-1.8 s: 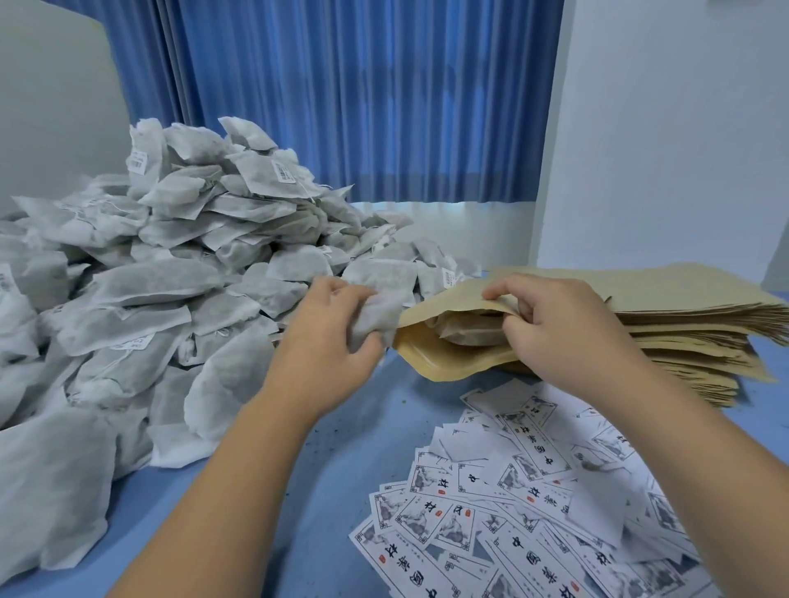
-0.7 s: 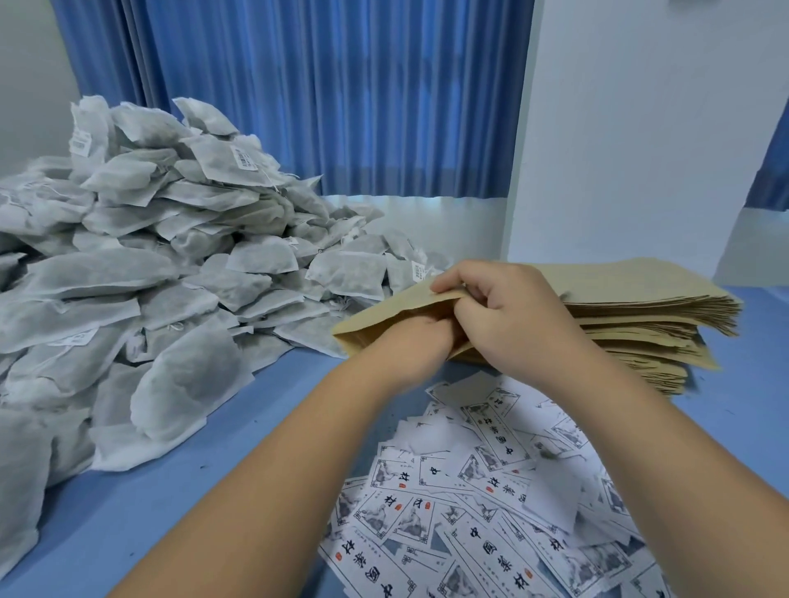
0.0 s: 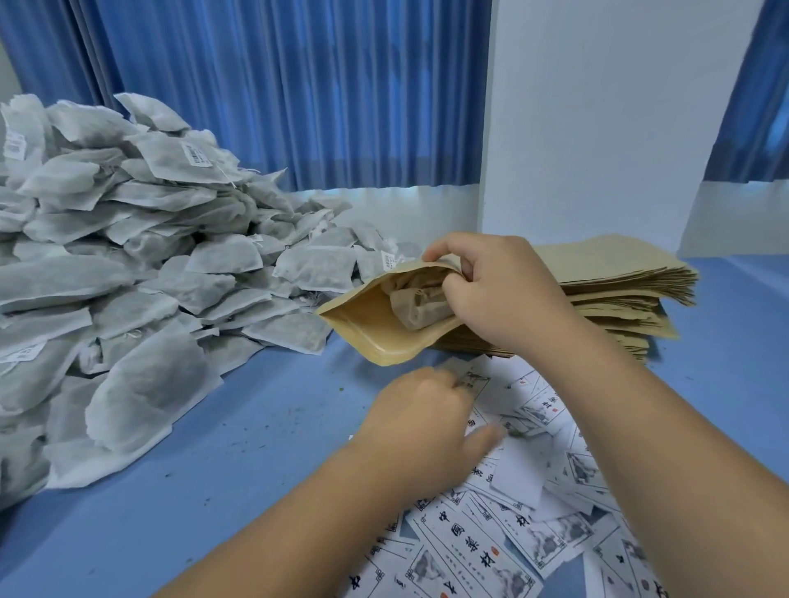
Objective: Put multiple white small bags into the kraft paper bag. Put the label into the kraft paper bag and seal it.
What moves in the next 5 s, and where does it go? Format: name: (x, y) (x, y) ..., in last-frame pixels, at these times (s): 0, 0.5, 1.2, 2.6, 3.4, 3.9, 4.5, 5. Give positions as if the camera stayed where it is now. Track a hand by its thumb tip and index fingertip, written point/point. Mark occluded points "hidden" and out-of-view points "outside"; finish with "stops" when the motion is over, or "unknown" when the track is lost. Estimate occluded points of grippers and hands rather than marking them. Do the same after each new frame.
kraft paper bag: (444, 302) (445, 298) (426, 297) (497, 377) (513, 386) (510, 381) (556, 362) (547, 347)
printed paper label: hidden (481, 412) (381, 331) hidden hidden hidden hidden hidden
left hand: (502, 410)/(463, 398) (496, 422)/(499, 384) (411, 335)/(391, 367) (456, 438)/(475, 356) (497, 489)/(500, 431) (536, 489)/(493, 442) (474, 394)/(444, 394) (432, 381)/(435, 382)
right hand: (453, 275)/(420, 261) (465, 271)/(431, 257) (453, 277)/(415, 266) (578, 407)/(523, 373) (573, 503)/(552, 463) (590, 467)/(605, 488) (696, 391)/(661, 394) (663, 399)/(658, 398)

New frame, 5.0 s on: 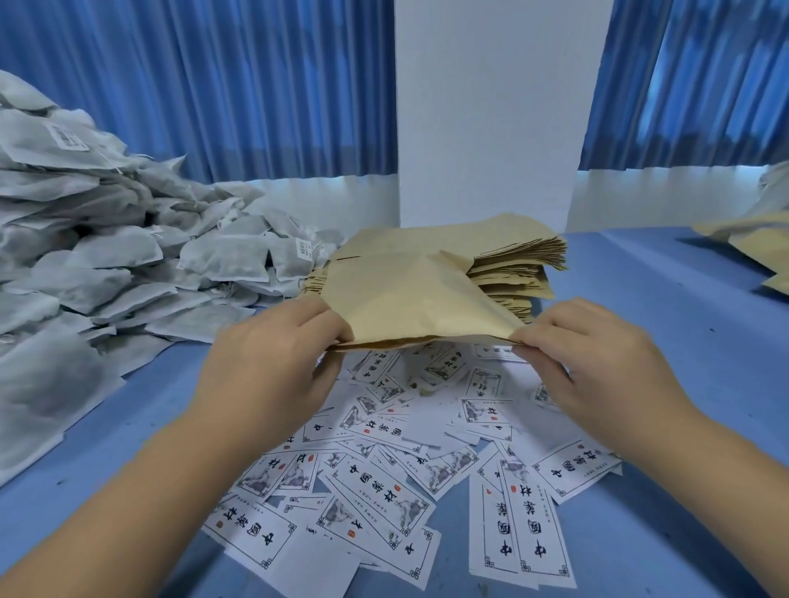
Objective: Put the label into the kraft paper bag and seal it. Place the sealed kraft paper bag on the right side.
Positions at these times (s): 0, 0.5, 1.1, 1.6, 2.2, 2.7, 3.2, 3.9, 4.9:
kraft paper bag: (413, 300) (398, 306) (404, 316) (396, 321) (379, 321) (430, 310) (670, 226) (578, 254) (578, 254)
left hand: (335, 348)/(336, 348) (338, 351)/(337, 349) (363, 374)/(369, 368) (401, 373)/(396, 383) (393, 372)/(397, 371) (397, 369)/(433, 352) (500, 289)/(520, 260) (479, 302)/(491, 296) (275, 345)/(290, 345)
right hand: (525, 341)/(522, 341) (516, 345)/(512, 343) (498, 372)/(486, 367) (483, 369)/(472, 375) (457, 355)/(452, 344) (480, 381)/(445, 347) (635, 287)/(649, 272) (526, 310)/(516, 310) (413, 273)/(403, 258)

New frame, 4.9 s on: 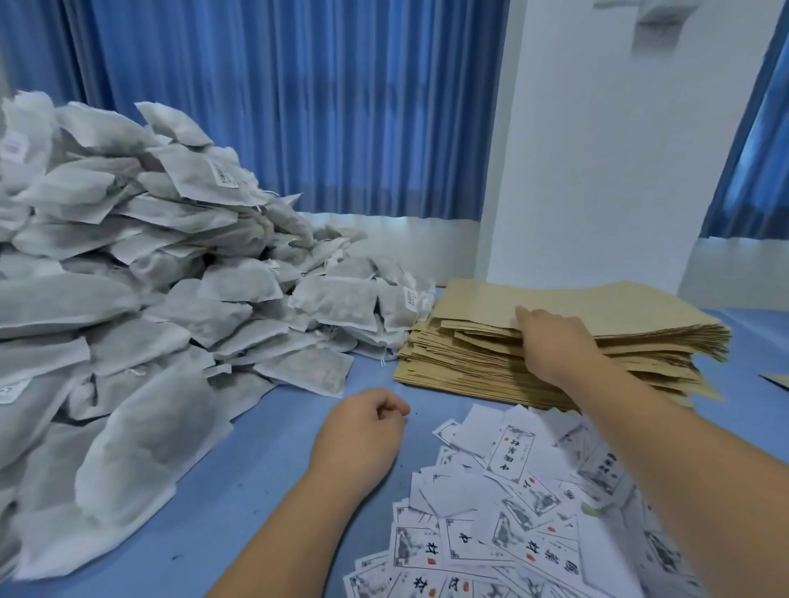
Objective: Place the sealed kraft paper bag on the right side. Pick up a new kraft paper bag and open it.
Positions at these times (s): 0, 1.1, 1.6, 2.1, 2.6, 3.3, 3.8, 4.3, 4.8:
kraft paper bag: (573, 308) (611, 422) (669, 428) (549, 320) (492, 353) (533, 345) (532, 353) (550, 364) (577, 382)
left hand: (392, 410)/(411, 414) (385, 351)/(400, 371) (398, 360)/(395, 394) (412, 369)/(427, 356) (442, 389)/(457, 379) (497, 379)/(515, 390) (470, 399)/(492, 399) (471, 414)/(490, 412) (478, 411)/(502, 412)
right hand: (536, 342)/(520, 322) (621, 340)/(607, 320) unknown

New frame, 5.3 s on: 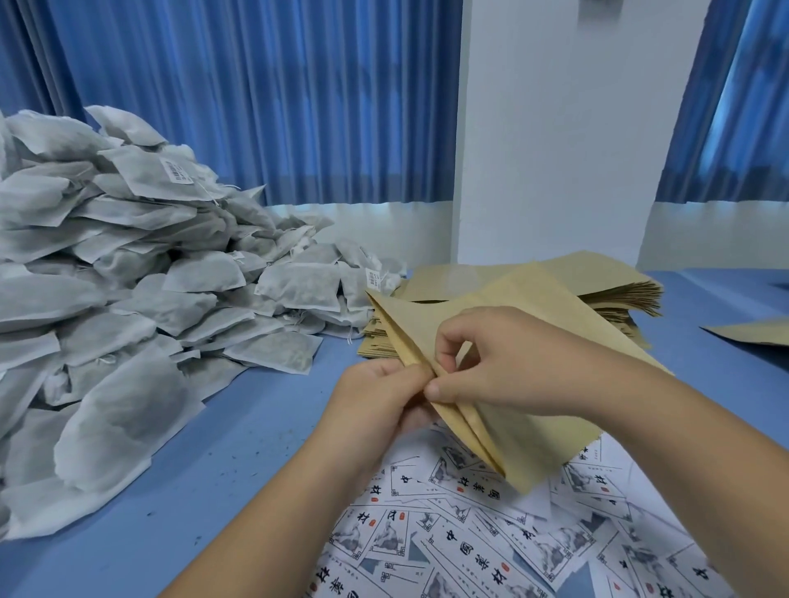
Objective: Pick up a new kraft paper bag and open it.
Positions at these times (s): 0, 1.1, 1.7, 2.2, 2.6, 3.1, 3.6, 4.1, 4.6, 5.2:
kraft paper bag: (518, 364) (471, 322) (447, 322) (452, 315) (445, 326) (461, 341) (441, 345) (437, 337) (420, 347) (418, 301)
left hand: (436, 383)/(440, 387) (422, 384)/(450, 393) (411, 381)/(434, 367) (404, 372)/(406, 366) (379, 359)/(382, 352) (385, 366)/(398, 345) (348, 364)/(366, 345) (350, 339)/(353, 332) (358, 339)/(372, 332) (371, 335)/(380, 328)
right hand: (423, 387)/(450, 376) (435, 363)/(445, 371) (419, 360)/(417, 345) (466, 274)/(436, 266) (443, 294)/(410, 294) (384, 322)/(356, 313) (514, 259)/(522, 275) (549, 265)/(551, 297) (393, 350)/(361, 312) (368, 345)/(371, 333)

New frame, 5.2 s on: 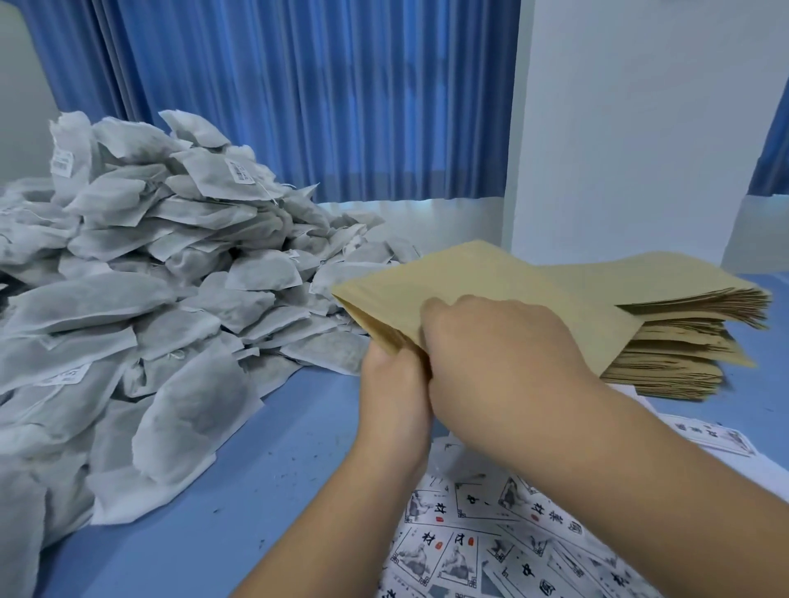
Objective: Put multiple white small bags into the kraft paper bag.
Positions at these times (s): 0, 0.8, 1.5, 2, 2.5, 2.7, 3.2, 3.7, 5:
kraft paper bag: (493, 308) (516, 312) (534, 303) (536, 303) (535, 303) (533, 308) (532, 312) (552, 306) (573, 294)
small white sachet: (195, 413) (172, 427) (245, 359) (232, 352) (349, 374) (386, 394) (404, 342) (458, 353) hidden
left hand: (436, 341)/(449, 336) (255, 383)/(238, 353) (279, 334)/(266, 311) (258, 335)/(257, 318) (363, 368)/(359, 331) (404, 405)/(389, 363) (402, 358)/(400, 311) (466, 361)/(465, 344) (495, 318)/(499, 325)
right hand: (437, 354)/(447, 344) (491, 302)/(464, 295) (494, 302)/(467, 296) (495, 303)/(466, 295) (503, 301)/(468, 292) (503, 300)/(470, 292) (496, 307)/(470, 302) (498, 297)/(476, 302) (504, 271)/(483, 282)

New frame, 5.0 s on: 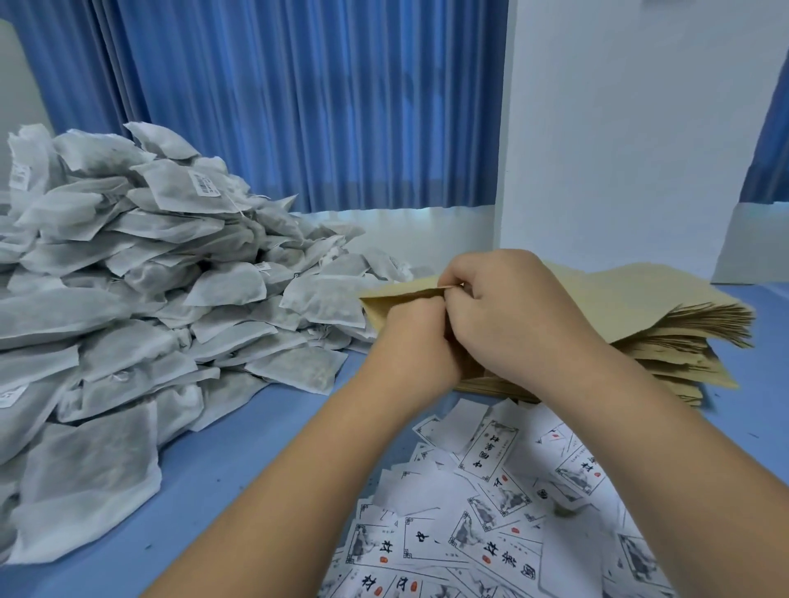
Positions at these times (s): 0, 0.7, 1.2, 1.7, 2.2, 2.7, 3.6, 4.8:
kraft paper bag: (530, 314) (536, 318) (542, 318) (543, 317) (554, 311) (558, 311) (572, 305) (554, 275)
small white sachet: hidden (480, 336) (487, 334) (491, 334) (496, 325) (510, 328) hidden hidden
small white sachet: (323, 300) (326, 298) (327, 296) (405, 302) (378, 308) (406, 301) (473, 340) hidden
left hand: (455, 337)/(456, 345) (348, 290)/(371, 276) (352, 316)/(339, 296) (417, 330)/(393, 318) (388, 323)/(380, 320) (416, 324)/(416, 303) (489, 339)/(474, 317) (468, 334)/(492, 316)
right hand: (459, 289)/(438, 300) (495, 292)/(471, 283) (503, 293)/(477, 284) (503, 299)/(484, 299) (510, 282)/(484, 284) (519, 278)/(490, 276) (477, 291)/(457, 298) (470, 263)/(453, 263)

